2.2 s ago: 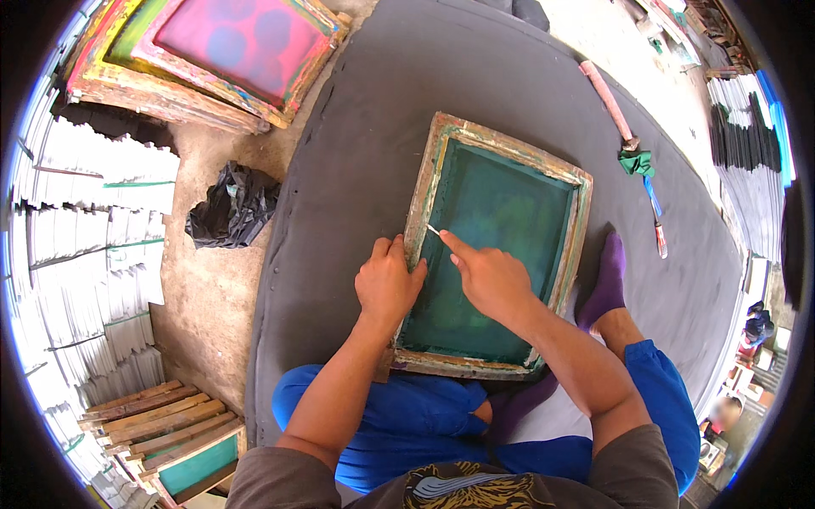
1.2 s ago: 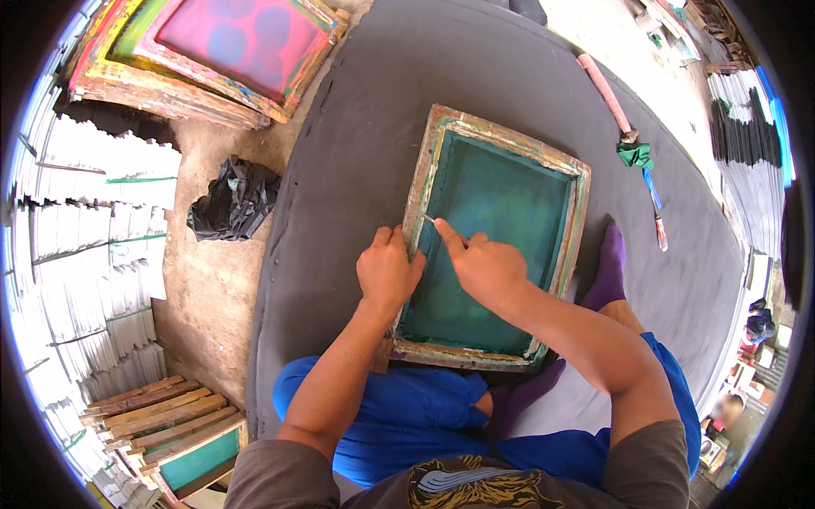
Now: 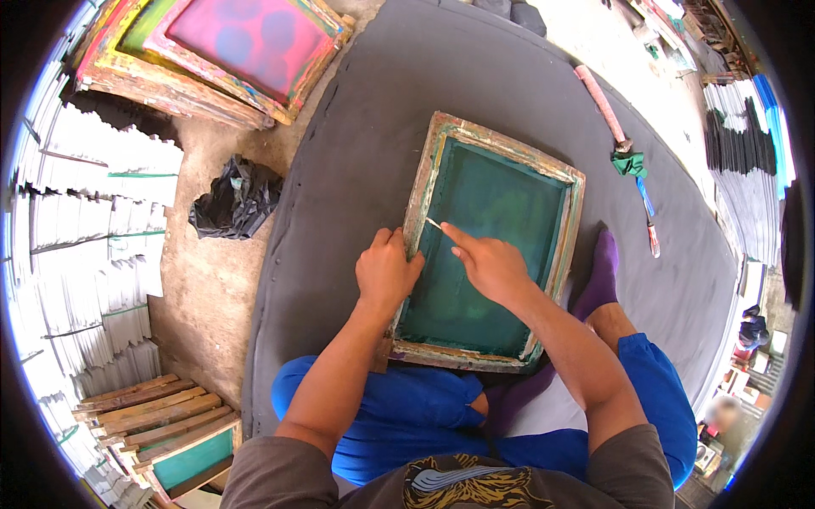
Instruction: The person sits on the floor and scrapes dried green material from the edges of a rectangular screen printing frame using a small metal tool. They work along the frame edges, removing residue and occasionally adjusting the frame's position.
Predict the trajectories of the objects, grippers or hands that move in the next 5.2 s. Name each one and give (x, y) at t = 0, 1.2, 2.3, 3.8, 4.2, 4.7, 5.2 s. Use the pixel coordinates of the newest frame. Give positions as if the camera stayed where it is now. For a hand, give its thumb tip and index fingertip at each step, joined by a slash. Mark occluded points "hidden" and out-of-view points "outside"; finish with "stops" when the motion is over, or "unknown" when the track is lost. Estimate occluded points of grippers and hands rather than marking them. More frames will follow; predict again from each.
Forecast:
small red-handled screwdriver: (443, 229) (454, 247) (440, 229) stops
left hand: (419, 255)/(400, 237) (405, 223)/(406, 214) (416, 263)/(398, 231) stops
right hand: (457, 250)/(446, 225) (457, 267)/(454, 236) (454, 253)/(443, 230) (452, 256)/(441, 229) (450, 257)/(441, 230) (444, 252)/(435, 228) (445, 250)/(434, 227)

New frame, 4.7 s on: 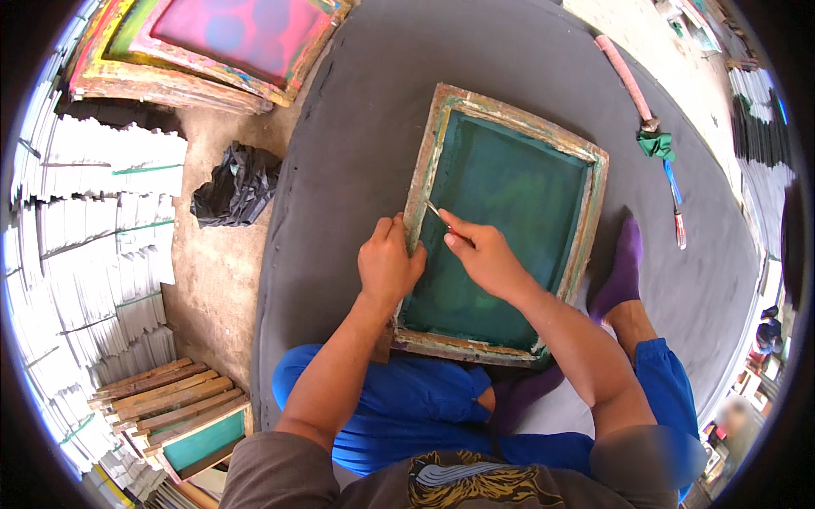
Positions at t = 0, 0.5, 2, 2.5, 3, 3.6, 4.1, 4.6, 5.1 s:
small red-handled screwdriver: (446, 223) (445, 220) (451, 206) (443, 206) (446, 209) (447, 210) (456, 199) (454, 195) (456, 191)
left hand: (417, 246)/(401, 216) (418, 248)/(400, 217) (424, 234)/(403, 205) stops
right hand: (448, 238)/(440, 212) (450, 236)/(439, 211) (467, 227)/(457, 203) (463, 240)/(452, 205) (461, 235)/(454, 204) (452, 227)/(446, 201) (469, 218)/(458, 196) (469, 215)/(459, 194) (469, 211)/(460, 189)

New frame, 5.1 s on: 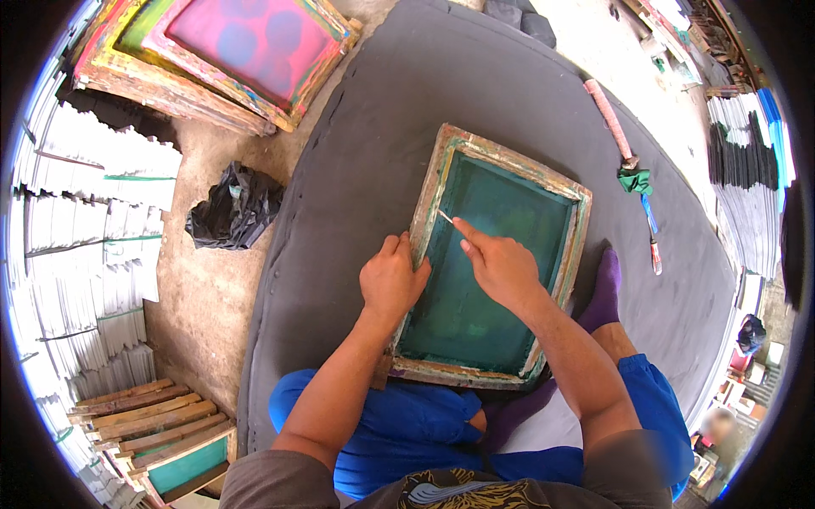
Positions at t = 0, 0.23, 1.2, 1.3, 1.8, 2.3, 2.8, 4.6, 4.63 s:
right hand: (468, 245)/(459, 224) (465, 239)/(458, 218) (464, 243)/(458, 221) (462, 248)/(457, 226) (464, 254)/(458, 232) (465, 263)/(456, 230) (461, 251)/(454, 228) (468, 242)/(455, 217) (471, 241)/(459, 216)

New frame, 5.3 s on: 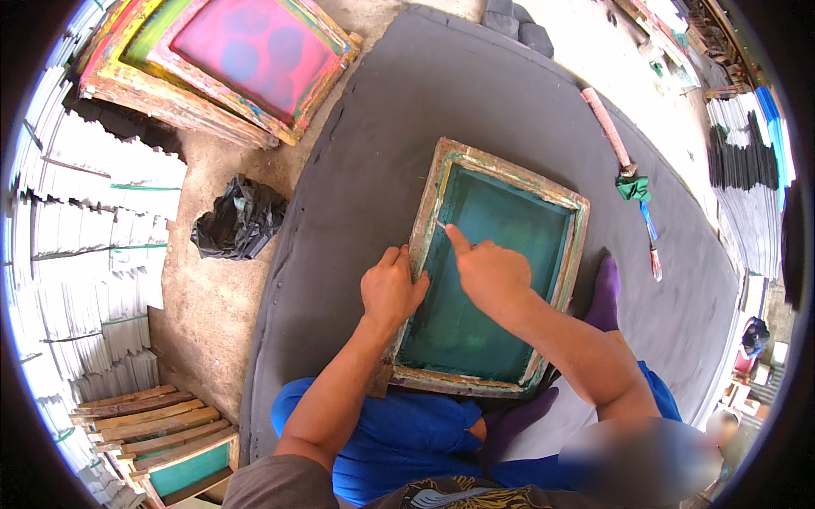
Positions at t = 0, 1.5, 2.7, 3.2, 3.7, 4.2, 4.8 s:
small red-handled screwdriver: (450, 232) (454, 233) (458, 223) (452, 223) (457, 232) (454, 226) (467, 215)
right hand: (465, 258)/(459, 231) (455, 241)/(442, 224) (469, 239)/(459, 219) (464, 246)/(457, 220) (459, 242)/(450, 224) (459, 239)/(450, 214) (475, 232)/(465, 208)

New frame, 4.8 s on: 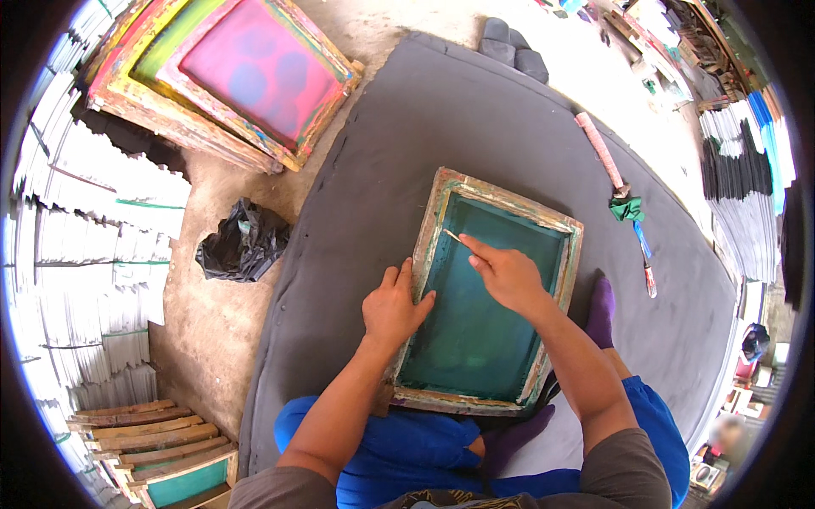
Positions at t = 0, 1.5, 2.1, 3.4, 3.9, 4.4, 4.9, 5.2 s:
wooden screen printing frame with dark green mesh: (486, 291) (486, 292) (488, 291) (487, 302) (463, 300) (469, 274) (480, 266) (491, 264)
small red-handled screwdriver: (463, 243) (457, 247) (456, 249) (490, 270) (499, 169) stops
black pliers: (550, 387) (550, 387) (550, 387) (550, 387) (550, 387) (550, 387) (534, 387) (535, 390)
left hand: (426, 294)/(405, 260) (423, 294)/(407, 259) (421, 296)/(405, 259) (413, 324)/(385, 302) (386, 343)/(365, 338) (387, 329)/(361, 327) (409, 328)/(382, 325) (433, 328)/(405, 324)
right hand: (471, 259)/(461, 237) (461, 259)/(452, 241) (458, 259)/(448, 236) (490, 292)/(499, 264) (522, 335)/(546, 306) (536, 317)/(538, 300) (537, 383)/(531, 369) (537, 385)/(535, 374)

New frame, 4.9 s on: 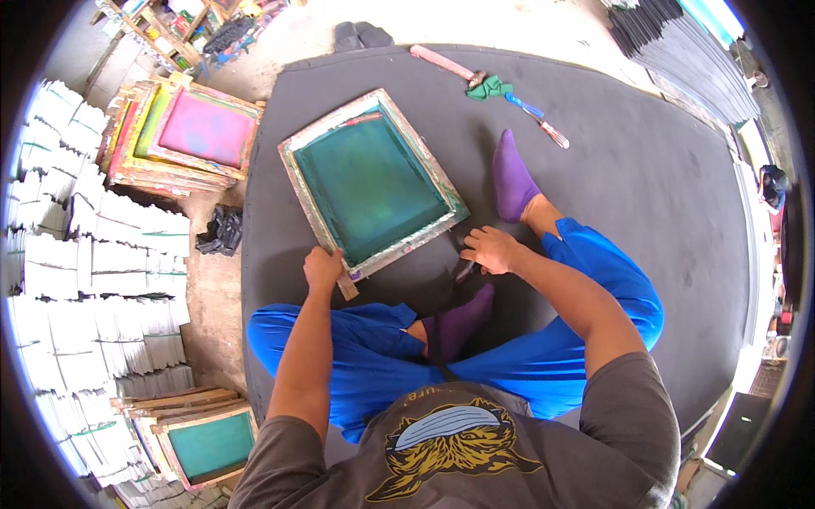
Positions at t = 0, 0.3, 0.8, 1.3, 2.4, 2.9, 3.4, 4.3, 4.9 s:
wooden screen printing frame with dark green mesh: (372, 183) (380, 179) (388, 168) (386, 166) (382, 173) stops
black pliers: (467, 266) (468, 267) (443, 210) (451, 195) (449, 243) (447, 243) (444, 241) stops
left hand: (342, 250)/(325, 256) (361, 245)/(343, 251) (356, 238)/(343, 226) (356, 231)/(352, 203) (407, 238)/(393, 222) stops
right hand: (485, 270)/(470, 256) (481, 269)/(475, 260) (438, 222)/(448, 213) (446, 208)/(458, 201) (444, 249)/(450, 254) (443, 248)/(451, 249) (440, 247)/(448, 250) (434, 246)/(439, 247) (441, 255)/(442, 253)

